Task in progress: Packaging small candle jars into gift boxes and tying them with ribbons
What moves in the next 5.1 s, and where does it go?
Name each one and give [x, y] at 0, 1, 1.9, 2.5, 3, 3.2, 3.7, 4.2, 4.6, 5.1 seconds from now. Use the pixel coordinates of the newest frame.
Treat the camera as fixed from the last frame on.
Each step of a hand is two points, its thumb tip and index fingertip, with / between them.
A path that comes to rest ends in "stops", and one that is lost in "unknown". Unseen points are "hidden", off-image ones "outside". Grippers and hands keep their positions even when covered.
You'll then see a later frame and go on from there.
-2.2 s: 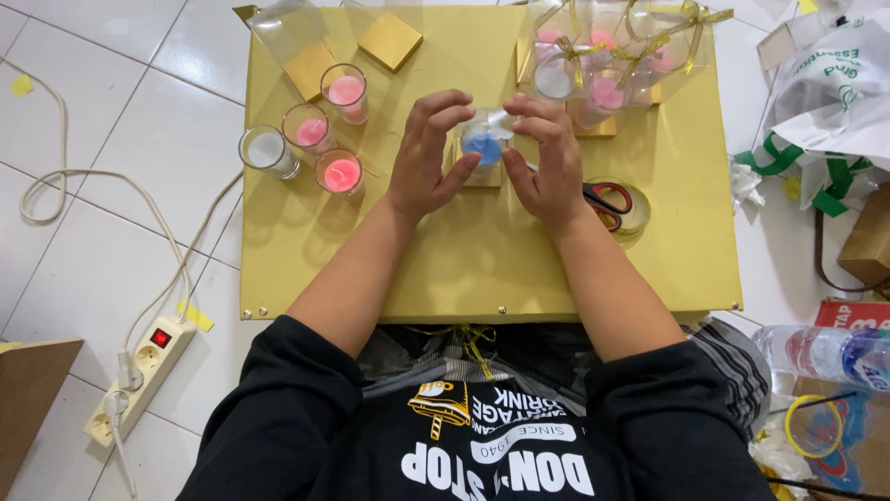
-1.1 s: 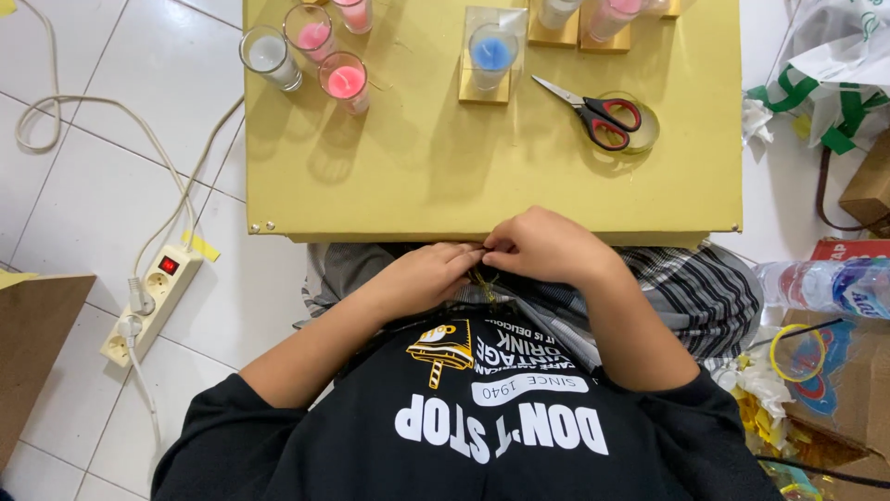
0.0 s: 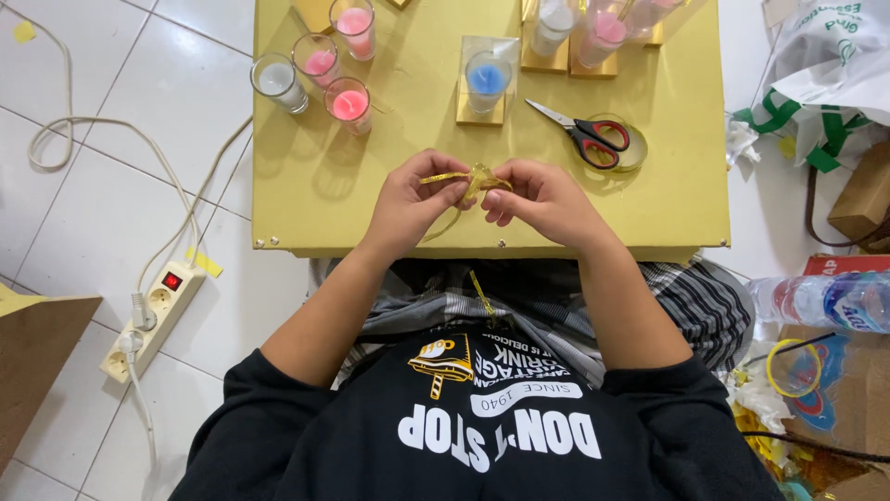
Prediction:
red and black scissors: [580, 132] [580, 132] [580, 132] [580, 132] [580, 132] [580, 132] [589, 132] [596, 132] [598, 138] [659, 141]
gold ribbon: [473, 181] [545, 96] [607, 68] [567, 16] [519, 30] [515, 29] [521, 12] [528, 11] [530, 13] [531, 18]
gold ribbon: hidden hidden hidden hidden hidden hidden [539, 95] [552, 117] stops
left hand: [464, 187]/[463, 168] [486, 130]/[485, 123] [555, 155]/[575, 140] [535, 43]/[534, 33] [481, 27]/[473, 52] [460, 18]/[463, 47] [453, 10]/[478, 31] [472, 35]/[479, 49] stops
right hand: [491, 198]/[486, 188] [581, 86]/[566, 74] [609, 61]/[622, 33] [567, 39]/outside [553, 73]/[551, 33] [555, 70]/[548, 48] [547, 105]/[530, 97] [595, 141]/[603, 127] [611, 166]/[607, 127] [678, 154]/[660, 123]

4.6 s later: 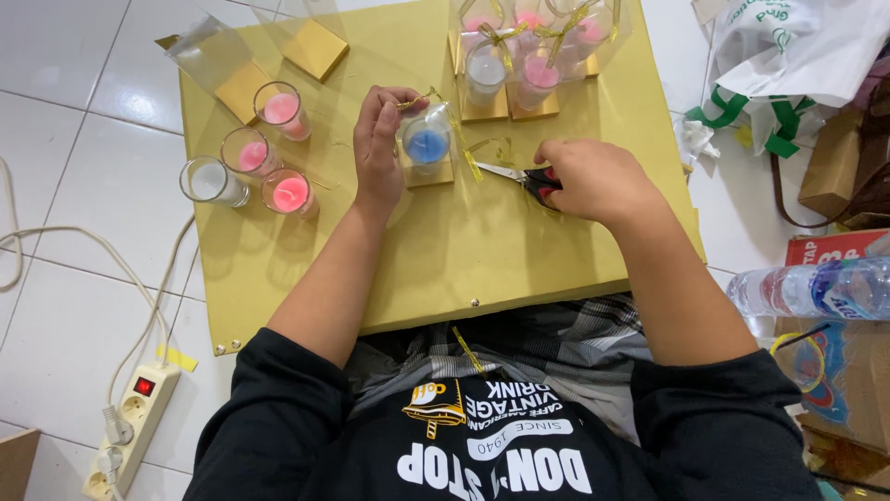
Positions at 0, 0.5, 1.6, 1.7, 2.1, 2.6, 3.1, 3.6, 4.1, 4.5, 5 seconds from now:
red and black scissors: [530, 180] [578, 179] [425, 186] stops
empty clear gift box with gold base: [313, 39] [313, 39] [313, 39] [313, 39] [296, 33] [375, 65] [348, 70] stops
gold ribbon: [424, 96] [427, 100] [401, 97] [395, 94] [387, 95] [381, 102] [388, 96] [405, 121] [411, 122] [411, 124] [426, 128]
left hand: [389, 106]/[409, 111] [395, 108]/[411, 116] [369, 108]/[383, 114] [364, 104]/[379, 110] [359, 106]/[384, 98] [349, 109]/[371, 106] [367, 110]/[379, 134] [387, 120]/[388, 139] [371, 109]/[376, 117] [411, 129]/[409, 130] [419, 145]/[402, 144]
right hand: [555, 197]/[545, 162] [610, 180]/[589, 154] [396, 66]/[369, 32] [371, 43]/outside [335, 8]/[324, 8] [424, 31]/[418, 40] [402, 106]/[373, 81] [418, 109]/[424, 112] [465, 130]/[477, 132] [414, 127]/[418, 126] [440, 122]/[450, 134]

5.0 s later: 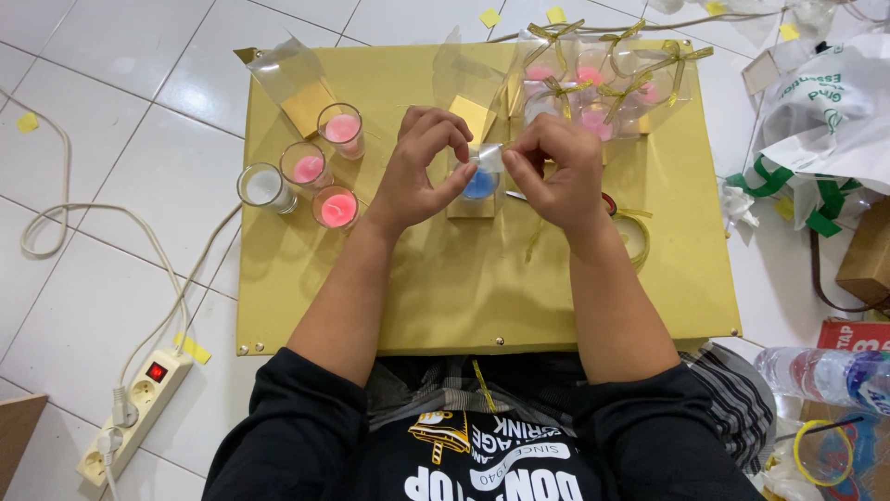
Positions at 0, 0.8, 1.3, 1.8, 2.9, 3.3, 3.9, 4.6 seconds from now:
red and black scissors: [601, 205] [601, 205] [601, 205] [601, 205] [632, 164] [534, 198] [523, 196] [591, 209]
gold ribbon: [489, 152] [497, 143] [496, 157] [519, 172] [497, 148] [490, 145] [492, 151] [466, 131]
left hand: [480, 167]/[464, 164] [488, 170]/[485, 142] [497, 184]/[495, 145] [501, 174]/[504, 169] [485, 159]/[477, 162] [478, 147]/[479, 150] [482, 154]/[481, 156] [455, 128]/[460, 135]
right hand: [503, 148]/[511, 160] [507, 150]/[510, 145] [496, 170]/[493, 162] [529, 182]/[536, 174] [654, 194]/[645, 151] [533, 238]/[527, 180] [521, 241]/[520, 191] [607, 237]/[615, 216]

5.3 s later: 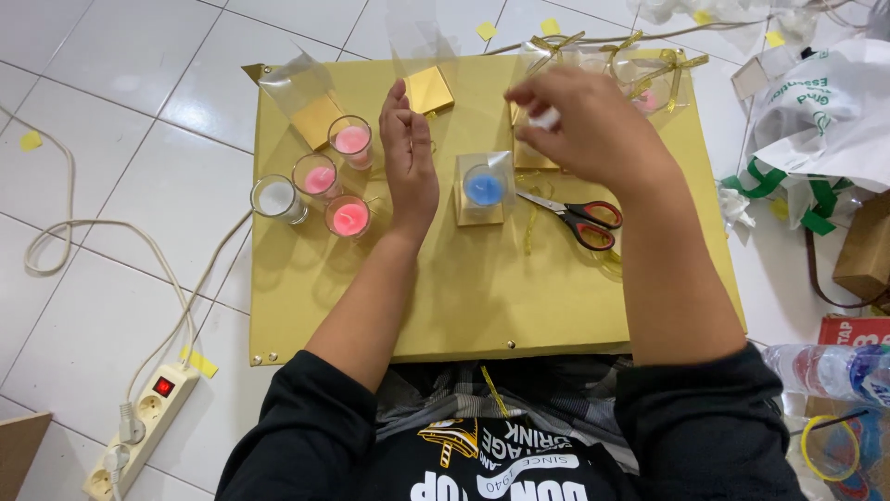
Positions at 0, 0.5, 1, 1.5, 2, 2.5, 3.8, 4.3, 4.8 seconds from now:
empty clear gift box with gold base: [424, 74] [416, 79] [420, 136] [426, 130] stops
gold ribbon: [431, 142] [419, 117] [433, 143] [464, 150] [504, 164] [542, 172] [492, 184] [487, 186] [485, 188]
left hand: [420, 122]/[424, 117] [416, 120]/[422, 126] [433, 149]/[428, 146] [460, 152]/[457, 156] [492, 170]/[494, 172] [472, 186]/[465, 193] [461, 179]/[457, 169] [474, 185]/[463, 175] [471, 192]/[478, 185]
right hand: [525, 132]/[516, 100] [454, 82]/[448, 78] [466, 134]/[446, 124] [483, 158]/[467, 143] [520, 162]/[535, 160] [677, 112]/[666, 97] [496, 181]/[496, 176] [507, 182]/[501, 191] [506, 186]/[501, 194]

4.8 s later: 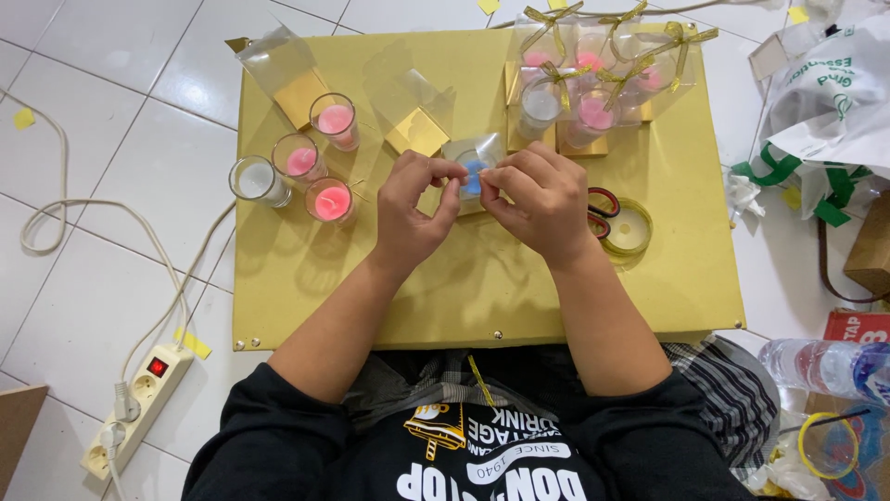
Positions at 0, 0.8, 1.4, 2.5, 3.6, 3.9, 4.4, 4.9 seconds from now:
gold ribbon: [474, 174] [476, 173] [478, 173] [483, 176] [496, 173] [510, 163] [494, 156] [484, 146]
left hand: [460, 177]/[466, 171] [470, 178]/[467, 179] [468, 181]/[468, 180] [460, 188]/[481, 181] [471, 206]/[487, 157] [474, 189]/[463, 173] [447, 175]/[467, 155] [463, 150]/[467, 140]
right hand: [497, 171]/[491, 180] [497, 174]/[487, 177] [495, 173]/[490, 176] [493, 168]/[490, 176] [497, 172]/[497, 172] [529, 143]/[523, 146] [525, 118]/[520, 120] [518, 133]/[518, 137]

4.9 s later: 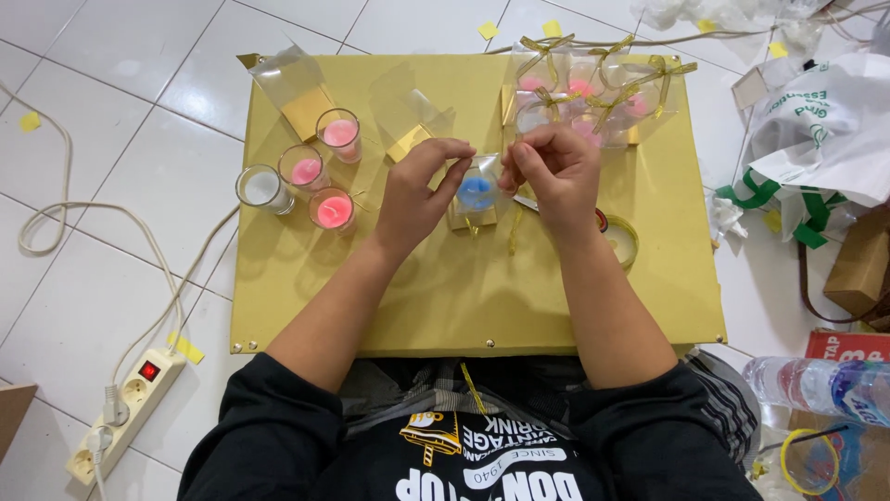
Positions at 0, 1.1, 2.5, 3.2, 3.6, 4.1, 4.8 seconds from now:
clear gift box with blue candle: [474, 193] [487, 201] [491, 197] stops
gold ribbon: [488, 157] [490, 155] [495, 158] [502, 149] [509, 155] [512, 163] [506, 152]
left hand: [469, 160]/[473, 152] [482, 158]/[482, 147] [468, 161]/[488, 155] [477, 181]/[500, 143] [487, 192]/[490, 159] [485, 180]/[485, 181] [478, 181]/[478, 173]
right hand: [520, 147]/[520, 150] [496, 163]/[499, 171] [498, 160]/[497, 170] [502, 148]/[501, 144] [518, 135]/[514, 140] [562, 117]/[554, 120] [525, 95]/[541, 91]

